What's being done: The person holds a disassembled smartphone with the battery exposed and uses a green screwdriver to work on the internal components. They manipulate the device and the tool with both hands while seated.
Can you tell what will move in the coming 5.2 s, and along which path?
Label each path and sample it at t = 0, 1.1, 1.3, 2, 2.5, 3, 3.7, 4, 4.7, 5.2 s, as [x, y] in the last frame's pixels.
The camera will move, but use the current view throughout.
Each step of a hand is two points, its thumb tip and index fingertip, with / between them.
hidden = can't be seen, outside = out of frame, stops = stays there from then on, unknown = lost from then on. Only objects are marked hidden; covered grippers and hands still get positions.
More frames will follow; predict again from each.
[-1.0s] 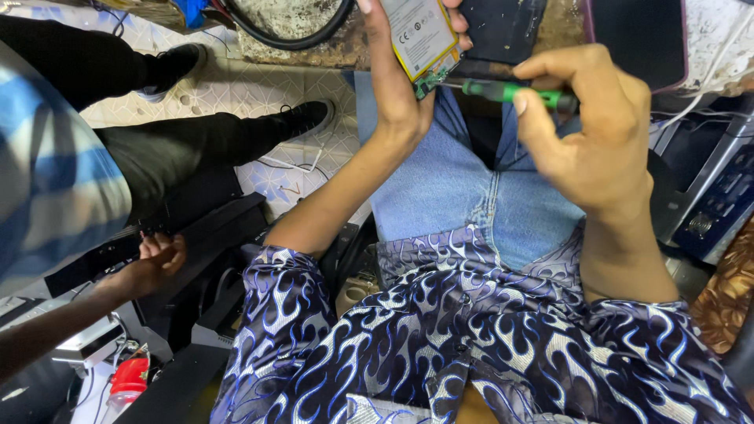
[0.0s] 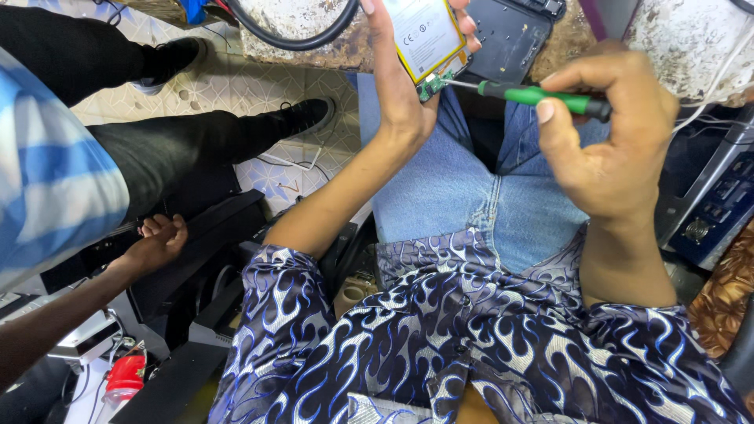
opened smartphone with yellow-edged battery: [422, 28] [441, 51] [437, 51] [417, 20] [430, 15] [420, 9] outside outside outside outside
green and black screwdriver: [528, 95] [539, 37] [541, 38] outside outside stops
small green circuit board: [434, 84] [457, 119] [455, 119] [436, 86] [443, 87] [434, 89] outside outside outside outside
black phone back cover: [504, 35] [504, 35] [504, 35] [504, 35] [504, 35] [504, 35] [504, 35] [504, 35] outside outside
left hand: [363, 4]/[451, 6] [436, 26]/[470, 11] [433, 28]/[469, 10] [359, 6]/outside [376, 10]/outside [373, 6]/outside outside outside outside outside
right hand: [547, 99]/[554, 85] [561, 40]/[560, 35] [563, 40]/[561, 36] [627, 5]/outside [456, 103]/[468, 82] [455, 86]/[454, 82] outside [473, 71]/[512, 21] outside outside

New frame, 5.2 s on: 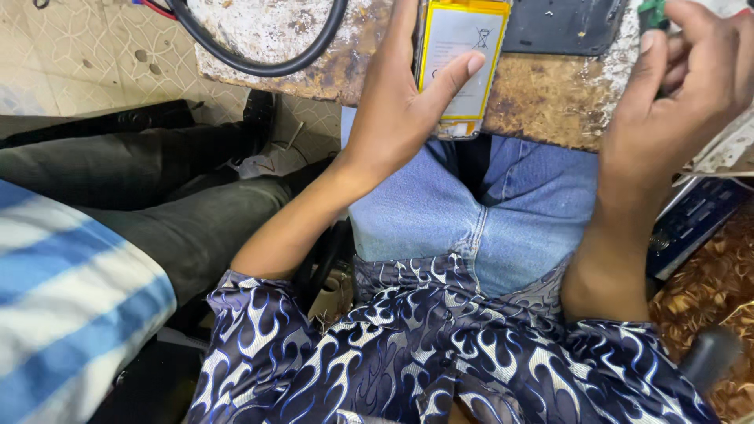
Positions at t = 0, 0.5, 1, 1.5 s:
opened smartphone with yellow-edged battery: [463, 49] [502, 21] [517, 5] [630, 25]
small green circuit board: [655, 14] [646, 10] [668, 47] [626, 132]
black phone back cover: [554, 19] [554, 19] [554, 19] [688, 56]
left hand: [478, 55]/outside [518, 9]/outside [521, 26]/outside [611, 62]/outside
right hand: [672, 26]/[664, 9] [647, 18]/[658, 5] [682, 61]/[700, 57] [640, 135]/[641, 144]

